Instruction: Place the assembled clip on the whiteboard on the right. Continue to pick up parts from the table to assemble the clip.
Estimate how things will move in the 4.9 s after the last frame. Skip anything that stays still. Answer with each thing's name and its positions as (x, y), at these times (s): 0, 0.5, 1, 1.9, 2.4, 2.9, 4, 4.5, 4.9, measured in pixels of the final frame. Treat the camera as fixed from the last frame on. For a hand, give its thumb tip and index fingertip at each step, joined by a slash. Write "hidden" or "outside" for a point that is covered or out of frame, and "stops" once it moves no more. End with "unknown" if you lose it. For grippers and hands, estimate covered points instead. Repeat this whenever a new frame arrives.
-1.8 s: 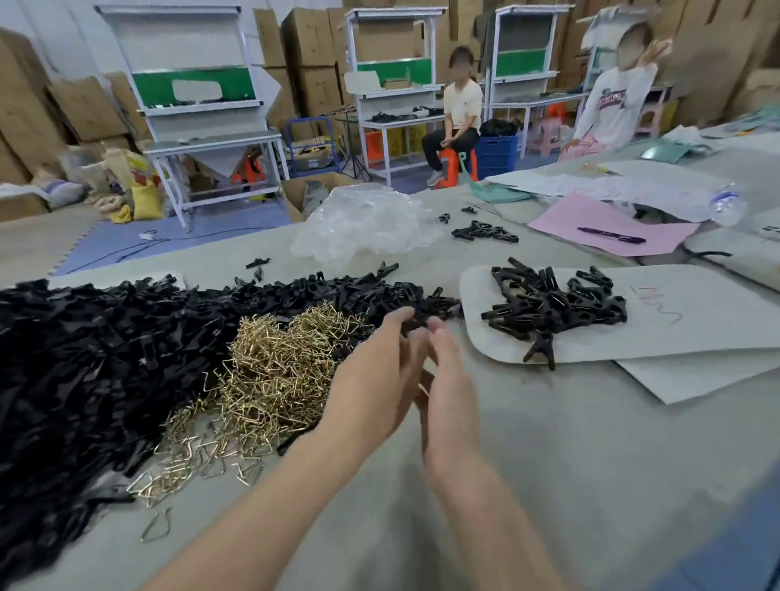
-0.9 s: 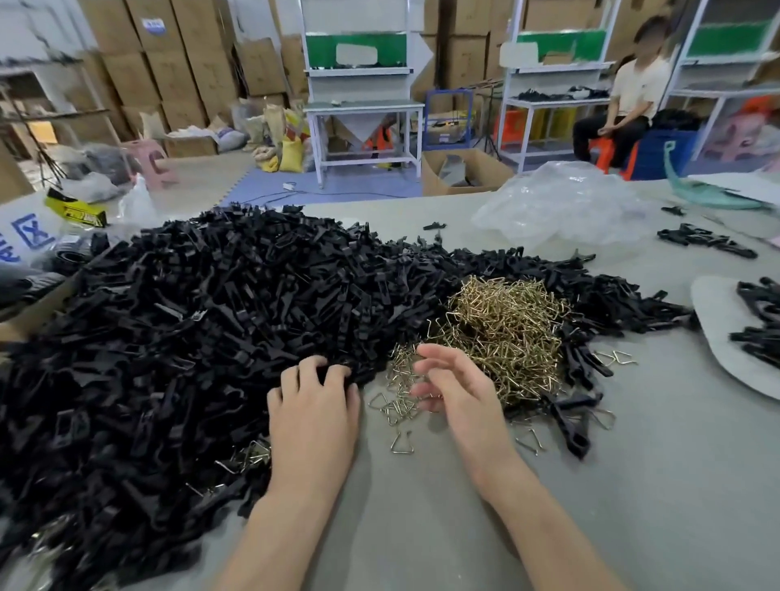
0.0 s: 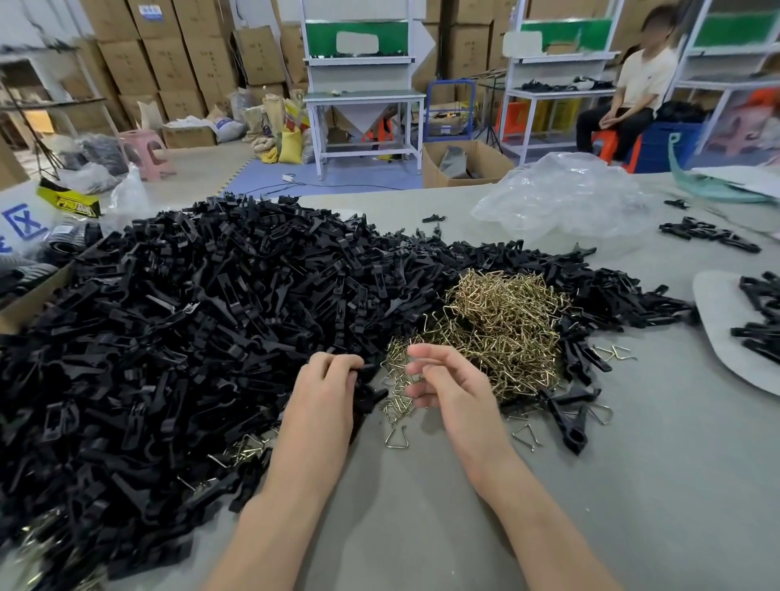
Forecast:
black plastic clip half: (364, 372) (375, 347) (383, 361) (370, 354) (364, 365) (379, 371) (391, 373) (400, 371) (448, 337)
black plastic clip half: (368, 400) (374, 381) (420, 355) (454, 367) (421, 365) (411, 368) (402, 373) (412, 377) (457, 349)
left hand: (353, 374)/(359, 361) (359, 355)/(365, 344) (365, 354)/(393, 356) (376, 365)/(386, 347) (361, 365)/(371, 351) (375, 372)/(384, 340) (381, 375)/(393, 365) (386, 380)/(407, 363) (382, 383)/(393, 369)
right hand: (425, 369)/(405, 353) (373, 384)/(368, 359) (426, 348)/(417, 348) (460, 334)/(417, 348) (416, 373)/(403, 356) (404, 380)/(392, 354) (393, 389)/(387, 362) (407, 375)/(390, 358) (460, 343)/(441, 333)

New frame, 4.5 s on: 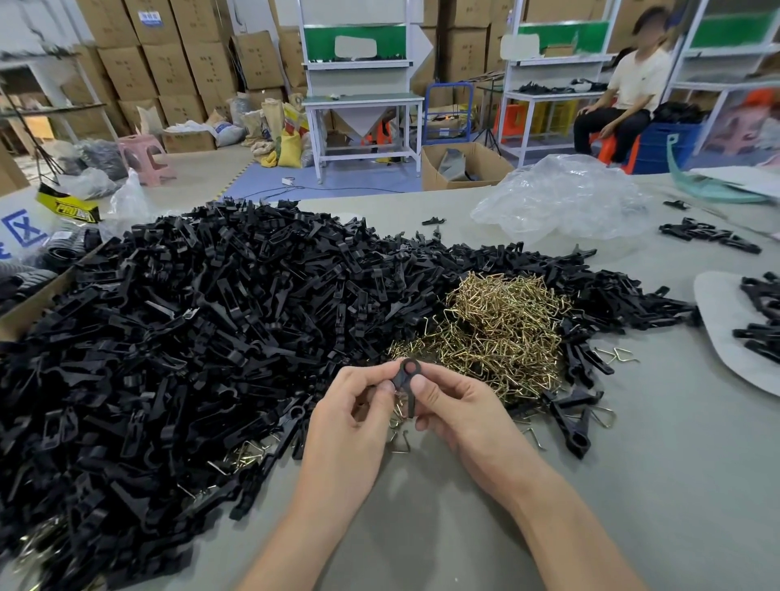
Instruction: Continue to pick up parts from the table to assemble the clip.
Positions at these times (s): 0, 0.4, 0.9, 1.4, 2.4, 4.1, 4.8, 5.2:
black plastic clip half: (401, 375) (449, 340) (450, 344) (426, 355) (413, 366) (427, 391) (410, 385) (457, 393)
black plastic clip half: (413, 381) (458, 353) (462, 353) (443, 362) (429, 373) (440, 395) (416, 388) (462, 394)
brass wire spring: (400, 444) (400, 444) (395, 439) (431, 395) (417, 387) hidden hidden hidden
left hand: (387, 385)/(408, 367) (383, 387)/(394, 374) (412, 424)/(398, 418) (427, 402)/(431, 389) (408, 392)/(391, 385) (434, 402)/(430, 380) (388, 376)/(404, 366) (366, 372)/(397, 375)
right hand: (409, 380)/(391, 362) (461, 347)/(442, 337) (468, 345)/(447, 337) (449, 346)/(416, 341) (429, 358)/(400, 347) (439, 368)/(427, 366) (418, 368)/(410, 355) (474, 385)/(464, 377)

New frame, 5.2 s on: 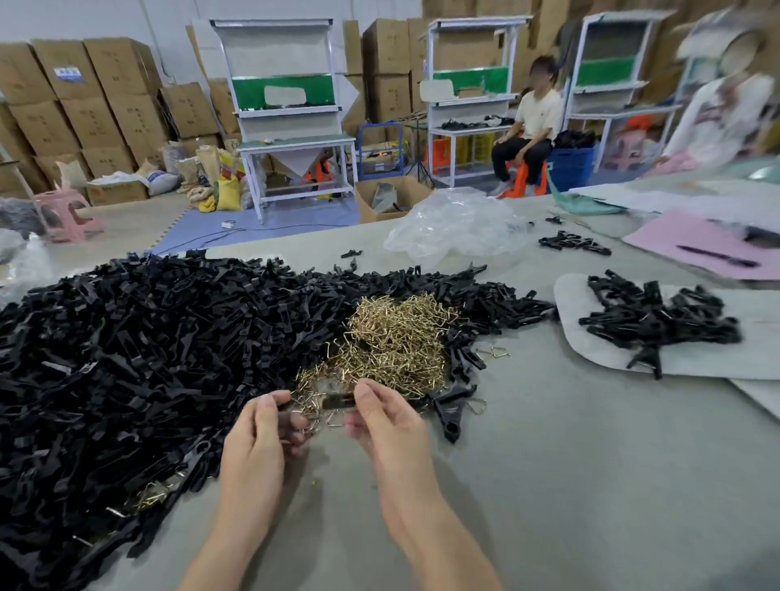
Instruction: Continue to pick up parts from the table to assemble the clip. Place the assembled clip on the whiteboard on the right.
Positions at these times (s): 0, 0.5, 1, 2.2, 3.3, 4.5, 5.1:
black plastic clip half: hidden hidden hidden (261, 402) (267, 386) (280, 390) (283, 393)
black plastic clip half: hidden hidden hidden (287, 402) (306, 381) (299, 387) (297, 391)
left hand: (264, 396)/(293, 394) (298, 399)/(325, 409) (289, 427)/(276, 410) (274, 391)/(282, 394) (275, 397)/(291, 384) (276, 397)/(277, 372) (276, 400)/(282, 385)
right hand: (351, 392)/(348, 387) (524, 313)/(500, 320) (300, 393)/(287, 377) (295, 396)/(276, 383) (304, 395)/(303, 369) (296, 402)/(295, 375) (295, 405)/(293, 377)

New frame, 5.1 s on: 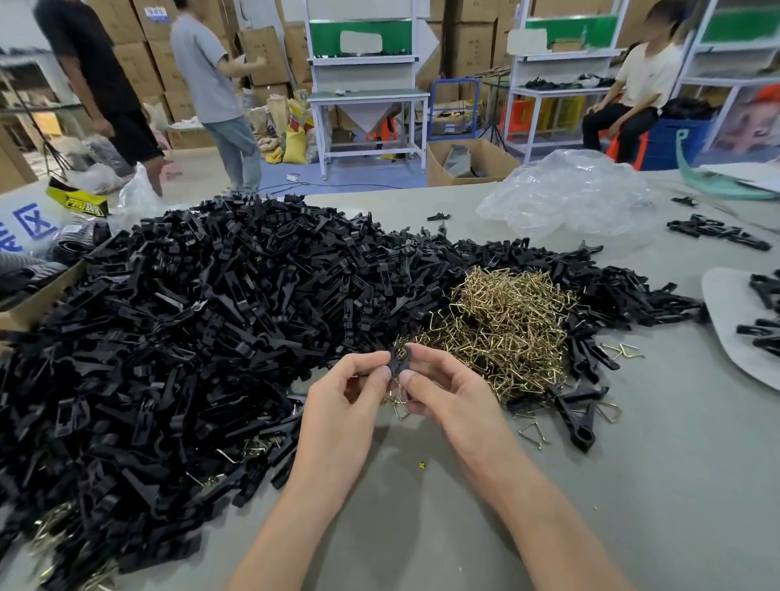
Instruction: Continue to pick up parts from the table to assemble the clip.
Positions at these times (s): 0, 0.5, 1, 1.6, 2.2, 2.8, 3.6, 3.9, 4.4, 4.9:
black plastic clip half: (394, 364) (402, 370) (456, 340) (447, 346) (426, 352) (417, 352) (395, 362) (407, 357) (436, 381) (444, 388)
black plastic clip half: (405, 363) (411, 381) (464, 352) (457, 354) (443, 358) (432, 362) (402, 376) (418, 370) (457, 384) (458, 393)
brass wire spring: hidden hidden hidden (415, 399) (391, 370) (408, 368) (397, 375) hidden hidden hidden
left hand: (384, 371)/(394, 355) (388, 374)/(407, 358) (414, 411)/(403, 399) (420, 404)/(410, 413) (400, 378)/(409, 361) (404, 370)/(410, 370) (391, 373)/(403, 378) (411, 377)/(428, 373) (448, 394)/(445, 382) (446, 403)/(443, 387)
right hand: (401, 378)/(401, 347) (405, 366)/(393, 349) (467, 339)/(455, 331) (461, 338)/(445, 334) (446, 343)/(421, 337) (440, 349)/(413, 344) (407, 371)/(394, 353) (424, 357)/(402, 349) (444, 354)/(430, 359) (450, 360)/(444, 370)

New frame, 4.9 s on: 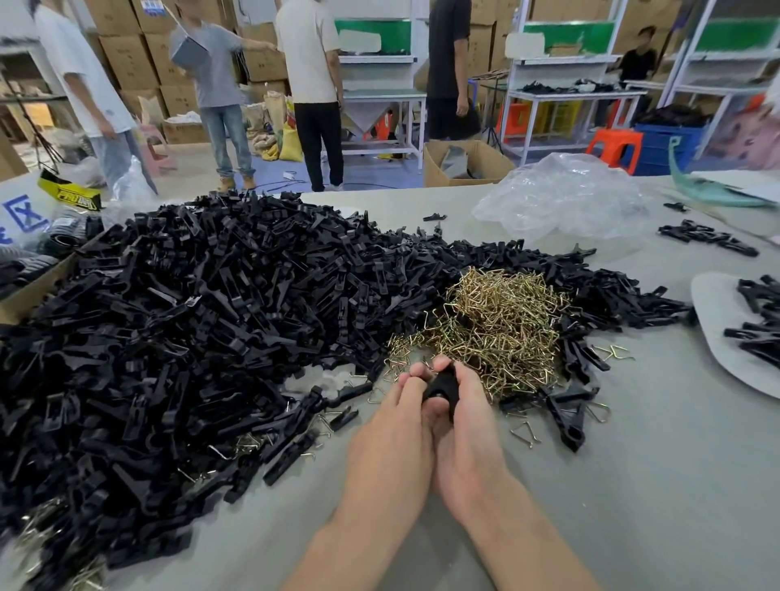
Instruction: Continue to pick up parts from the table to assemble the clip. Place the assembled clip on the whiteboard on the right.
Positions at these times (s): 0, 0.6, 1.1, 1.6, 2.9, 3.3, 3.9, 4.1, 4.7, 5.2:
black plastic clip half: (438, 385) (437, 383) (430, 374) (487, 392) hidden hidden hidden hidden hidden hidden
black plastic clip half: (451, 390) (454, 386) (447, 375) (500, 399) hidden hidden hidden hidden hidden hidden
black plastic clip half: hidden hidden hidden hidden hidden hidden (310, 371) (351, 397) (404, 369) (421, 355)
black plastic clip half: hidden hidden hidden hidden hidden hidden (302, 367) (317, 377) (336, 348) (361, 377)
left hand: (439, 400)/(436, 385) (447, 400)/(439, 384) (449, 396)/(436, 359) (499, 430)/(486, 400) (354, 412)/(337, 392) (357, 377)/(343, 388) (331, 344)/(337, 351) (342, 353)/(346, 351) (333, 358)/(341, 329) (367, 385)/(371, 367)
right hand: (443, 358)/(437, 368) (457, 350)/(436, 359) (461, 349)/(429, 348) (515, 372)/(493, 361) (410, 382)/(393, 357) (410, 374)/(390, 361) (355, 396)/(339, 378) (345, 409)/(325, 396) (401, 363)/(385, 353) (418, 351)/(416, 349)

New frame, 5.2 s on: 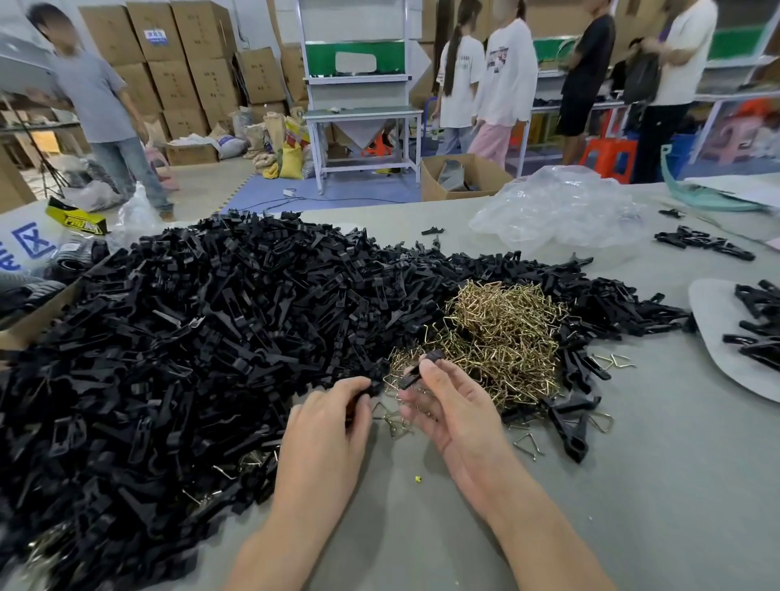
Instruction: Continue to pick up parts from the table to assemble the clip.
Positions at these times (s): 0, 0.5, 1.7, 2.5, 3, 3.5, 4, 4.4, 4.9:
black plastic clip half: (419, 369) (445, 362) (425, 374) (407, 366) (414, 364) (412, 368) (412, 384) (429, 378) (471, 361)
black plastic clip half: (362, 392) (457, 222) hidden hidden hidden hidden hidden hidden hidden
black plastic clip half: hidden hidden hidden (392, 367) (387, 365) (398, 368) (401, 378) (417, 367) (459, 352)
left hand: (368, 400)/(371, 382) (442, 234)/(415, 212) (366, 370)/(381, 352) (392, 386)/(390, 358) (387, 382)/(388, 364) (397, 385)/(398, 366) (396, 391)/(402, 372) (385, 388)/(393, 350) (406, 419)/(406, 410)
right hand: (416, 365)/(414, 363) (442, 353)/(446, 359) (429, 371)/(411, 354) (407, 378)/(394, 367) (416, 374)/(407, 360) (414, 376)/(406, 358) (415, 377)/(402, 372) (431, 370)/(418, 351) (478, 352)/(464, 340)

